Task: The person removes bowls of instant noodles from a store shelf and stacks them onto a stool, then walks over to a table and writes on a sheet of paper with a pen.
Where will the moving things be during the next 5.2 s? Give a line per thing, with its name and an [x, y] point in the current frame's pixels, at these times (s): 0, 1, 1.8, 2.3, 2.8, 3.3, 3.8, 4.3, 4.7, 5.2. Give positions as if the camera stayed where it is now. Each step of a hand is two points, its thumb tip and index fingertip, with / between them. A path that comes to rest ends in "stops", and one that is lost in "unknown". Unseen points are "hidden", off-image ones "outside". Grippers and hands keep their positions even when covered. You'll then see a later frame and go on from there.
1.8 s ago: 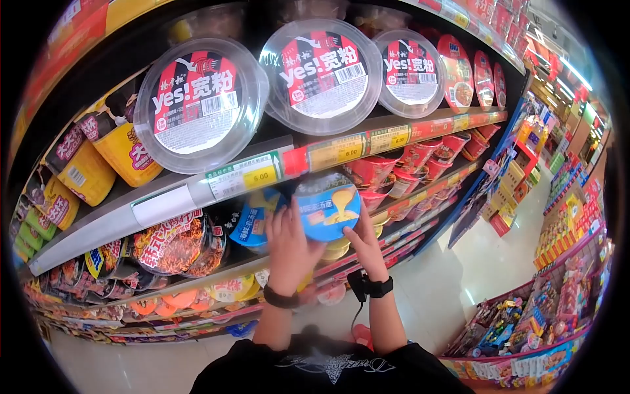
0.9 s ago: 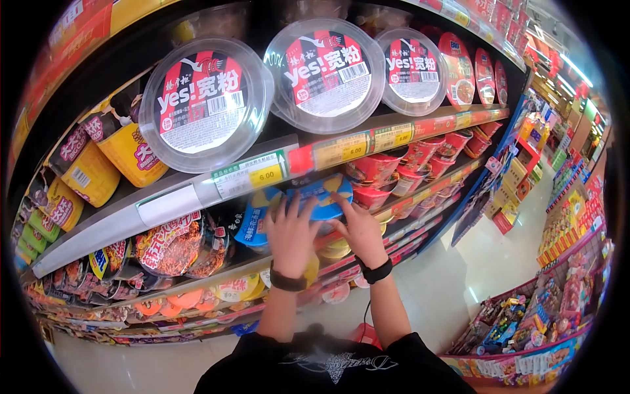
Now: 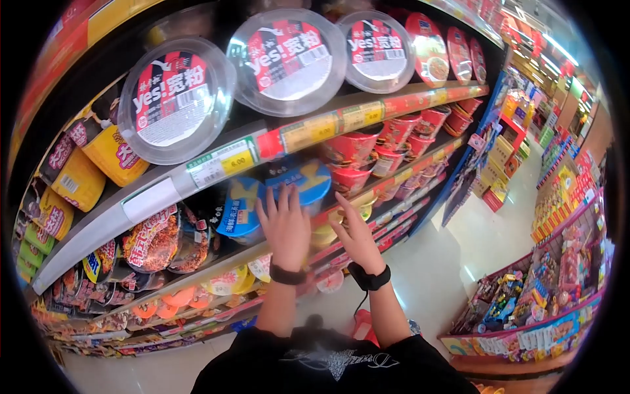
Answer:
blue instant noodle bowl: hidden [415, 335] [409, 333] [459, 305] [494, 286] [493, 280] [491, 283] [496, 293] [496, 299] [494, 304]
left hand: [304, 207]/[295, 189] [420, 327]/[415, 317] [401, 331]/[403, 324] [437, 310]/[439, 296] [459, 313]/[462, 265] [464, 327]/[463, 262] [459, 330]/[454, 262] [456, 339]/[451, 266] [463, 344]/[466, 275] [457, 349]/[465, 281]
right hand: [334, 224]/[339, 198] [425, 339]/[431, 335] [416, 346]/[415, 343] [466, 324]/[470, 317] [507, 332]/[515, 295] [481, 331]/[518, 291] [478, 330]/[520, 295] [480, 338]/[530, 309] [479, 343]/[524, 313] [476, 348]/[523, 320]

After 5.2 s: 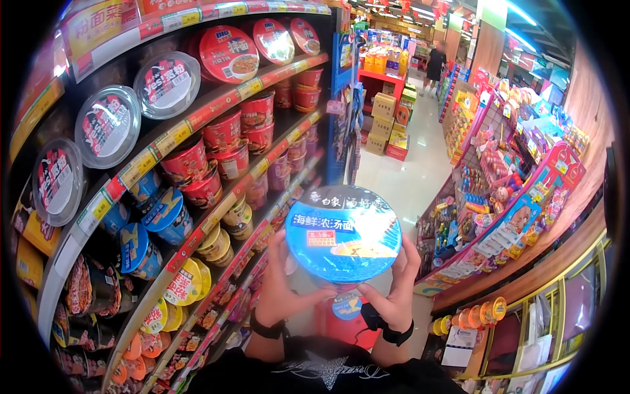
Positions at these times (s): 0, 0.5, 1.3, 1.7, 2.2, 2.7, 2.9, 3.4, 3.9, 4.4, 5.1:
blue instant noodle bowl: [343, 234] [349, 241] [350, 243] [345, 246] stops
left hand: [335, 295]/[282, 226] [337, 297]/[289, 233] [337, 298]/[289, 238] [337, 303]/[277, 231] [331, 304]/[273, 231] unknown

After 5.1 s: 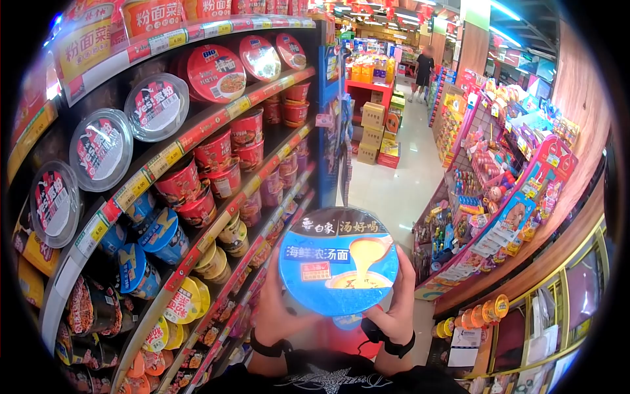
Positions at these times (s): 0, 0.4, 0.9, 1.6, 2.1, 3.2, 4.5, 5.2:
blue instant noodle bowl: [339, 261] [338, 263] [338, 267] [339, 269] [338, 270] [355, 273] [366, 282] [363, 282]
left hand: [330, 311]/[274, 248] [330, 312]/[275, 248] [329, 315]/[275, 250] [327, 319]/[268, 258] [325, 318]/[274, 259] [344, 319]/[283, 254] [348, 314]/[303, 258] [344, 313]/[299, 257]
right hand: [357, 306]/[396, 248] [357, 307]/[396, 249] [357, 309]/[397, 253] [357, 312]/[398, 256] [357, 310]/[396, 255] [370, 315]/[414, 263] [385, 325]/[423, 274] [382, 324]/[420, 273]

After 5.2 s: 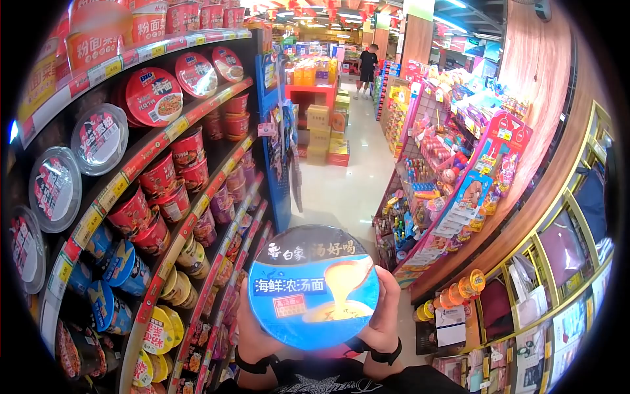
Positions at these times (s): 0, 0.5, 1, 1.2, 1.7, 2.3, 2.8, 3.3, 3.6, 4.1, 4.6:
blue instant noodle bowl: [313, 288] [312, 288] [312, 287] [312, 287] [312, 287] [309, 288] [306, 287] [308, 288] [307, 287] [307, 286] [302, 281]
left hand: [302, 320]/[248, 272] [302, 323]/[248, 273] [304, 325]/[246, 274] [302, 325]/[244, 274] [275, 309]/[245, 274] [305, 331]/[238, 287] [300, 333]/[237, 288] [302, 330]/[241, 284] [300, 330]/[239, 286] [297, 331]/[239, 285] [296, 321]/[237, 277]

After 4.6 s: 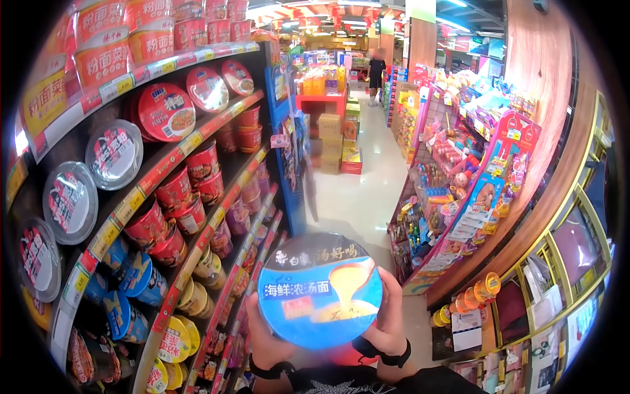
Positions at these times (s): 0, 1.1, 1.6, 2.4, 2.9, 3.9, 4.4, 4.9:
blue instant noodle bowl: [319, 291] [334, 287] [231, 285] [116, 300] [129, 291] [97, 298] [96, 301] [93, 304]
left hand: [313, 329]/[256, 287] [326, 327]/[268, 283] [243, 328]/[197, 285] [153, 326]/[113, 313] [163, 321]/[121, 307] [115, 316]/[91, 321] [119, 319]/[92, 324] [115, 322]/[91, 328]
right hand: [351, 327]/[374, 272] [358, 327]/[385, 270] [268, 327]/[286, 274] [140, 324]/[138, 285] [149, 317]/[156, 281] [137, 328]/[126, 293] [144, 332]/[125, 299] [137, 329]/[119, 302]

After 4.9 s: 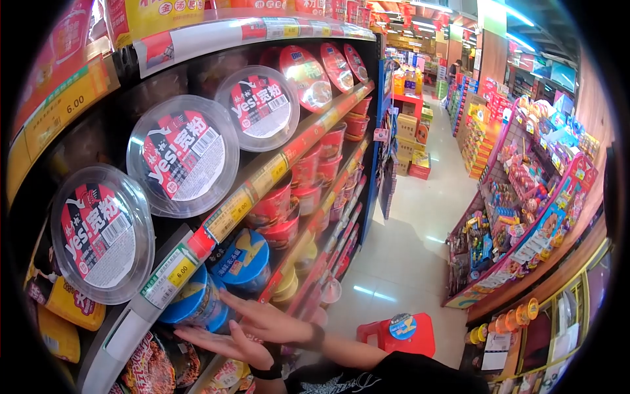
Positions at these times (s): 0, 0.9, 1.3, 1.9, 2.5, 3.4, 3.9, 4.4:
blue instant noodle bowl: [192, 299] [204, 295] stops
blue instant noodle bowl: [403, 327] [403, 327] [403, 327] [404, 324] [402, 326] [436, 304] [405, 273] [300, 281]
left hand: [227, 323]/[177, 329] [387, 281]/[372, 262] [406, 286]/[403, 280] [400, 331]/[398, 324] [405, 324]/[394, 319] [426, 308]/[424, 297] [396, 313]/[365, 276] [315, 325]/[244, 306]
right hand: [243, 326]/[223, 292] [390, 285]/[386, 273] [432, 300]/[435, 295] [413, 346]/[422, 341] [404, 339]/[409, 333] [457, 310]/[453, 305] [449, 296]/[442, 265] [353, 308]/[337, 261]

